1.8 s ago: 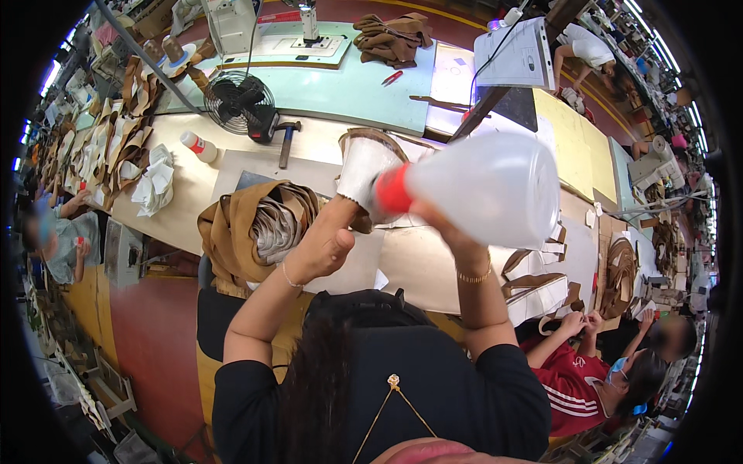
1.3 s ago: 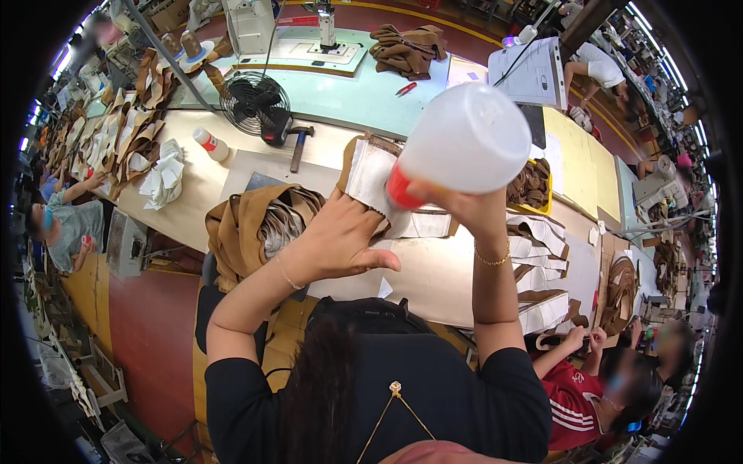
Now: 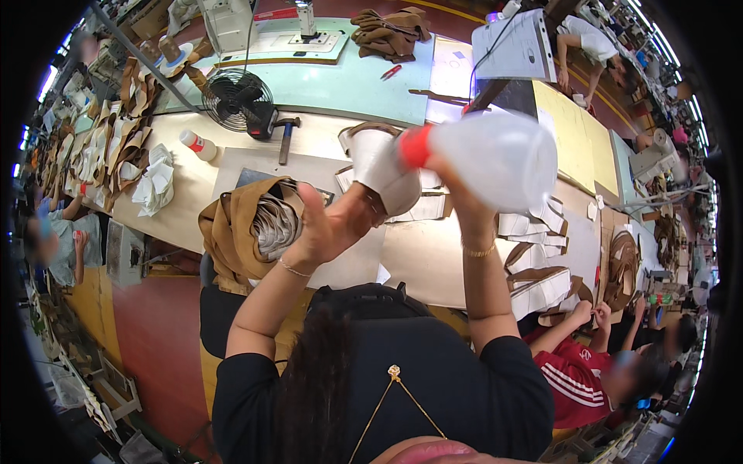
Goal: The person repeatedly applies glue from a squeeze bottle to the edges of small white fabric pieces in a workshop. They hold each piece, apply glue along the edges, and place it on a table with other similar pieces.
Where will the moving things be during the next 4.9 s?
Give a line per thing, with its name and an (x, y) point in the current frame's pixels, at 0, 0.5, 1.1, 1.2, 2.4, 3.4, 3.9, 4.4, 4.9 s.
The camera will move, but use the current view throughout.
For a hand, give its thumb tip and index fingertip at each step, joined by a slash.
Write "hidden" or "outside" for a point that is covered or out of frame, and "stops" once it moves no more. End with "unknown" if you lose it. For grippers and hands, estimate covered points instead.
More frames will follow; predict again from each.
translucent glue bottle with red band: (482, 158) (457, 219) (467, 221) (502, 172) (483, 185) (486, 163) (537, 165) (506, 193) (496, 173)
white fabric strip with brown edge: (381, 168) (375, 158) (374, 161) (376, 173) (378, 167) (389, 170) (379, 193) (372, 191) (395, 158)
left hand: (291, 185)/(393, 168) (270, 173)/(382, 152) (275, 168)/(372, 142) (273, 164)/(362, 142) (321, 157)/(374, 156) (298, 167)/(384, 162) (296, 153)/(372, 151) (291, 162)/(374, 161) (332, 138)/(414, 137)
right hand: (427, 166)/(442, 140) (431, 181)/(440, 156) (435, 200)/(452, 170) (461, 177)/(483, 156) (442, 155)/(460, 133) (446, 170)/(466, 148) (497, 158)/(514, 146) (457, 178)/(473, 156) (436, 180)/(461, 154)

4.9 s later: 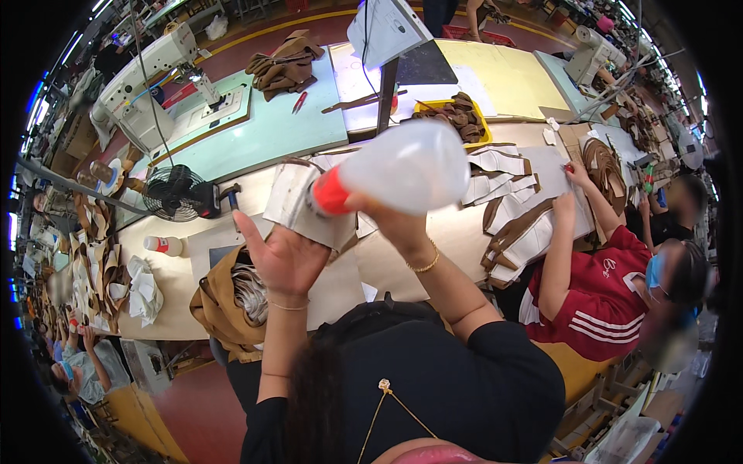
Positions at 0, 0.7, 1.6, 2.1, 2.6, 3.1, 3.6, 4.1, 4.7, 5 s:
translucent glue bottle with red band: (395, 169) (395, 220) (402, 224) (405, 242) (437, 156) (353, 231) (445, 147) (437, 155) (392, 193) (429, 210)
white fabric strip with brown edge: (300, 203) (301, 201) (303, 199) (306, 213) (317, 222) (298, 192) (325, 222) (325, 221) (298, 215) (291, 213)
left hand: (238, 214)/(308, 174) (260, 207)/(318, 183) (238, 221)/(301, 183) (248, 223)/(308, 189) (243, 232)/(305, 197) (254, 212)/(316, 181) (241, 230)/(305, 196) (245, 229)/(316, 197) (226, 233)/(318, 186) (206, 232)/(274, 183)
right hand: (339, 207)/(353, 169) (351, 212)/(352, 181) (364, 201)/(371, 167) (364, 222)/(365, 186) (381, 186)/(391, 155) (357, 221)/(369, 186) (384, 185)/(397, 152) (388, 179)/(402, 153) (346, 236)/(339, 199) (389, 243)/(393, 187)

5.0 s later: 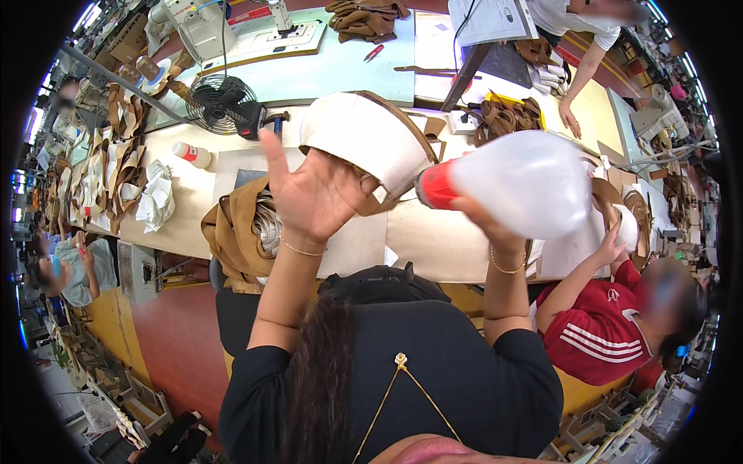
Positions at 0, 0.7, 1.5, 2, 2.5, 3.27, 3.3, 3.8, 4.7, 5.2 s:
translucent glue bottle with red band: (511, 184) (477, 198) (501, 177) (518, 149) (496, 127) (479, 168) (486, 153) (459, 156) (512, 119) (482, 112)
white fabric strip with brown edge: (367, 142) (370, 159) (375, 162) (374, 165) (377, 174) (369, 168) (374, 173) (364, 151) (353, 120) (377, 101)
left hand: (264, 134)/(360, 105) (288, 164)/(379, 146) (285, 153)/(373, 137) (280, 163)/(372, 144) (290, 173)/(368, 152) (281, 166)/(374, 147) (282, 167)/(372, 148) (294, 158)/(396, 143) (253, 127)/(350, 91) (269, 118)/(371, 69)
right hand: (466, 202)/(481, 151) (430, 175)/(441, 140) (458, 157)/(468, 139) (458, 156)/(478, 129) (443, 152)/(464, 120) (447, 169)/(472, 144) (452, 161)/(475, 139) (403, 183)/(422, 146) (473, 141)/(476, 120) (499, 124)/(439, 104)

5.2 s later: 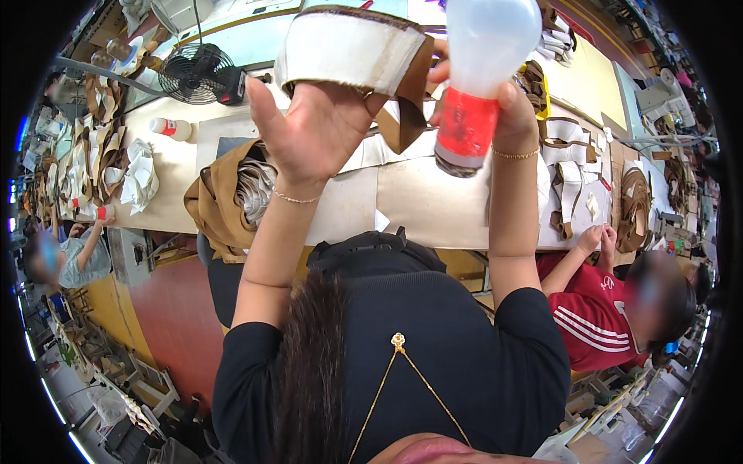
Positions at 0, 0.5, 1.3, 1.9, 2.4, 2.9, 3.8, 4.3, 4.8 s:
translucent glue bottle with red band: (482, 72) (558, 47) (470, 165) (476, 139) (451, 157) (469, 148) (442, 146) (424, 136) (259, 189)
white fabric strip with brown edge: (352, 58) (394, 52) (381, 169) (382, 146) (370, 186) stops
white fabric strip with brown edge: hidden hidden hidden hidden hidden hidden (250, 188) (246, 223) (249, 224)
left hand: (222, 91)/(345, 22) (341, 115)/(334, 102) (357, 213)/(344, 189) (353, 196)/(340, 173) (359, 223)/(360, 207) (307, 159)/(300, 157) (229, 179)/(228, 177) (215, 205)/(228, 189) (214, 207)/(226, 191)
right hand: (504, 87)/(429, 61) (571, 52)/(514, 29) (466, 164)/(463, 168) (473, 139)/(467, 144) (446, 157)/(449, 163) (467, 151)/(460, 159) (432, 151)/(434, 156) (416, 137)/(408, 138) (254, 195)/(269, 200)

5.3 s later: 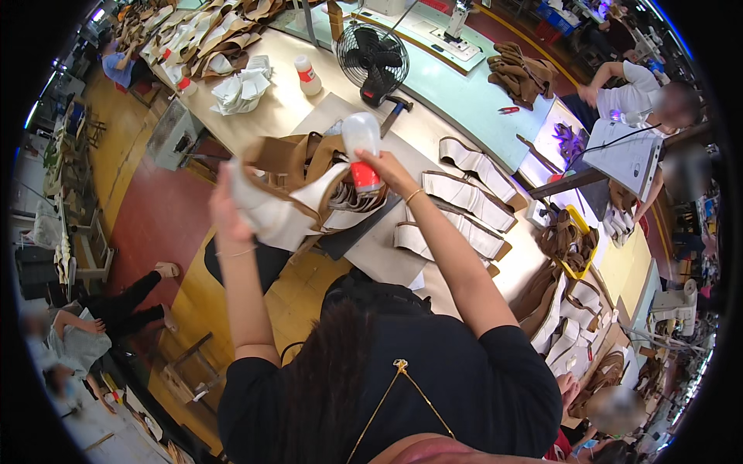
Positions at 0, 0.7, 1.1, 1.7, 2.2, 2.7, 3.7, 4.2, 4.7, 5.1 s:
translucent glue bottle with red band: (362, 151) (449, 179) (582, 250) (581, 248) (561, 238) (574, 223) (591, 240) (624, 250) (574, 235) (609, 219)
white fabric strip with brown edge: (279, 209) (252, 187) (456, 194) (467, 220) (488, 193) (477, 186) (477, 207) (436, 200) (446, 203) (457, 211)
left hand: (225, 170)/(245, 160) (194, 146)/(237, 105) (446, 171)/(461, 162) (466, 180)/(482, 178) (455, 155)/(495, 182) (411, 143)/(475, 169) (406, 139)/(482, 163) (387, 128)/(456, 155) (391, 155)/(448, 169) (410, 145)/(474, 177)
right hand: (360, 151)/(360, 164) (459, 179)/(437, 178) (539, 246)/(564, 193) (552, 218)/(581, 205) (523, 233)/(566, 204) (519, 226)/(547, 200) (545, 205)/(578, 188) (601, 237)/(616, 230) (544, 211)/(558, 190) (556, 198)/(577, 188)

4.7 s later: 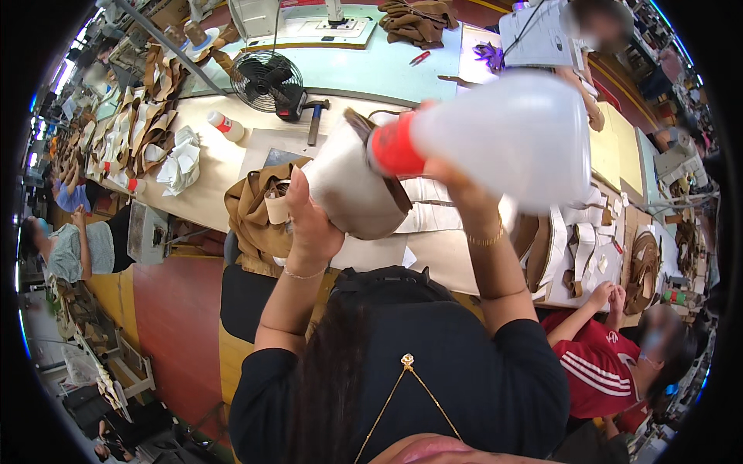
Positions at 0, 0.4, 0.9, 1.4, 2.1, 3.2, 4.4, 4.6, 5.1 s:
translucent glue bottle with red band: (488, 139) (519, 99) (483, 137) (514, 129) (550, 109) (516, 118) (482, 140) (503, 143) (523, 138)
white fabric strip with brown edge: (354, 180) (367, 182) (362, 145) (382, 162) (366, 148) (388, 159) (374, 136) (383, 151) (393, 155)
left hand: (275, 168)/(345, 148) (288, 150)/(370, 142) (283, 141)/(380, 126) (279, 145)/(379, 132) (276, 122)/(364, 119) (288, 142)/(386, 137) (298, 138)/(411, 131) (283, 140)/(390, 126) (287, 149)/(386, 135)
right hand: (434, 134)/(444, 104) (439, 113)/(463, 90) (416, 158)/(429, 117) (465, 140)/(492, 103) (545, 108)/(534, 85) (464, 127)/(481, 104) (419, 168)/(440, 128) (449, 178)/(467, 138) (481, 126)/(500, 106)

